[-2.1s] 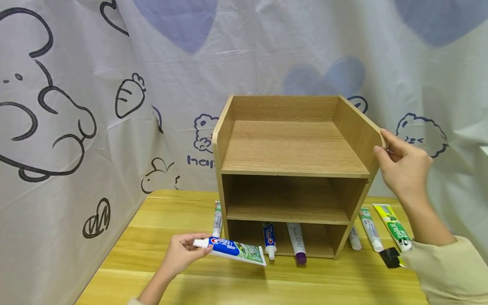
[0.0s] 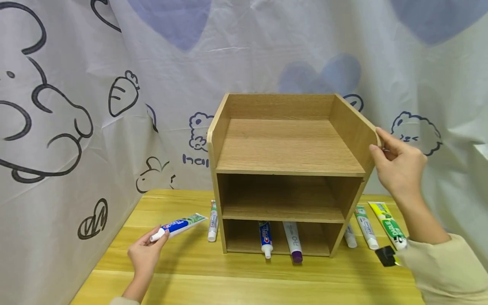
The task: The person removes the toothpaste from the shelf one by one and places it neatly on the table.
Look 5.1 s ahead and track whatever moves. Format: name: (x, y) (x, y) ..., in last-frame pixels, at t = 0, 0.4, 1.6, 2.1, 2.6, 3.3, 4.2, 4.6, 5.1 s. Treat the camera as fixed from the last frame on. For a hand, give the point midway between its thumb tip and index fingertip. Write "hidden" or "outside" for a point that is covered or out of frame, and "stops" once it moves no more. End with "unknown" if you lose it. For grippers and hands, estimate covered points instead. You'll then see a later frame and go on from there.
blue and green Crest toothpaste tube: (179, 226) (182, 222) (189, 217) (193, 216) stops
left hand: (168, 225) (172, 221) (185, 219) (192, 223) (194, 225) (192, 220) (202, 230) (210, 236) (227, 245)

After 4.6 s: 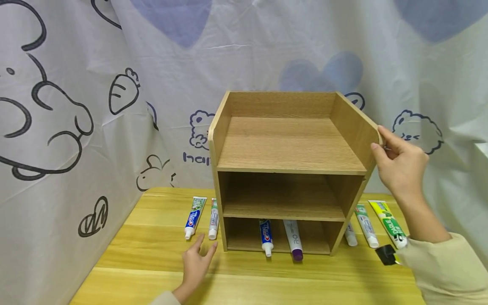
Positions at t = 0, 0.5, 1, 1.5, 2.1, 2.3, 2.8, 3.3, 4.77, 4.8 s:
left hand: (210, 234) (227, 243) (245, 248) (262, 244) (266, 236) (267, 237) (264, 239) (260, 242) (255, 245) (254, 245)

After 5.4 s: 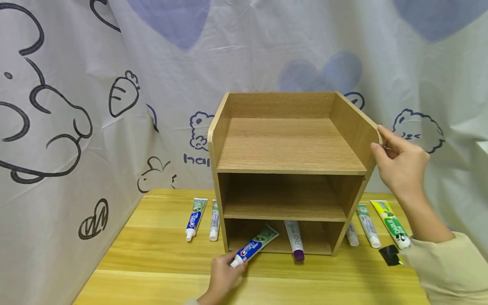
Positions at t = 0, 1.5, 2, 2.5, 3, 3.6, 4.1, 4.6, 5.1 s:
blue and green Crest toothpaste tube: (255, 246) (211, 260) (195, 260) (182, 253) (175, 240) (171, 227) (169, 219) (170, 218) (171, 215)
left hand: (243, 252) (197, 258) (180, 257) (168, 251) (161, 240) (161, 227) (162, 220) (164, 217) (167, 216)

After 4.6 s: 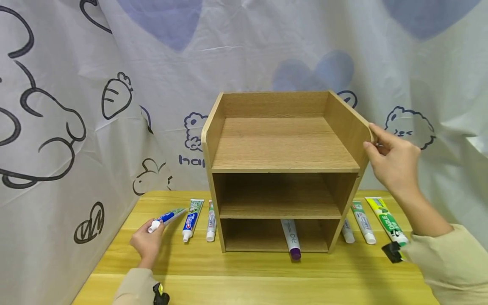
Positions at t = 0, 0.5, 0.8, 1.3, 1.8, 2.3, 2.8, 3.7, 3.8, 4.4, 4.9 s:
left hand: (161, 218) (164, 218) (167, 220) (170, 225) (166, 219) (173, 220) (188, 227) (215, 244) (220, 246) (250, 251) (269, 248)

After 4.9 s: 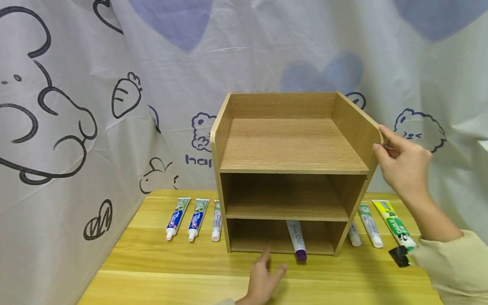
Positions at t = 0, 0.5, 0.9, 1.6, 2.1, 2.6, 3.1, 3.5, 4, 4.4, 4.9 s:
white toothpaste tube with purple cap: (297, 238) (297, 238) (296, 238) (296, 238) (294, 239) (292, 240) (293, 238) (294, 240) (292, 241) (288, 243) (280, 245)
left hand: (274, 249) (292, 249) (299, 248) (296, 250) (288, 251) (286, 250) (288, 252) (286, 253) (284, 250) (274, 250) (265, 250)

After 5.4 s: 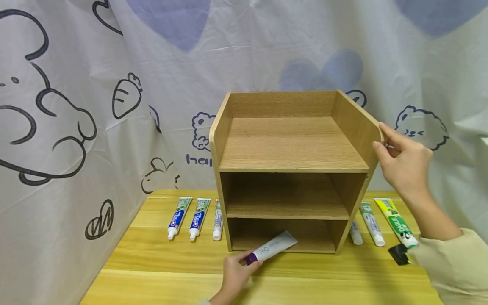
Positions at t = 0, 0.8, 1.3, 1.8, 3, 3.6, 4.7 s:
white toothpaste tube with purple cap: (272, 247) (258, 246) (247, 247) (230, 249) (184, 239) (166, 224) (154, 215)
left hand: (256, 251) (239, 246) (228, 244) (210, 244) (163, 240) (150, 233) (146, 221)

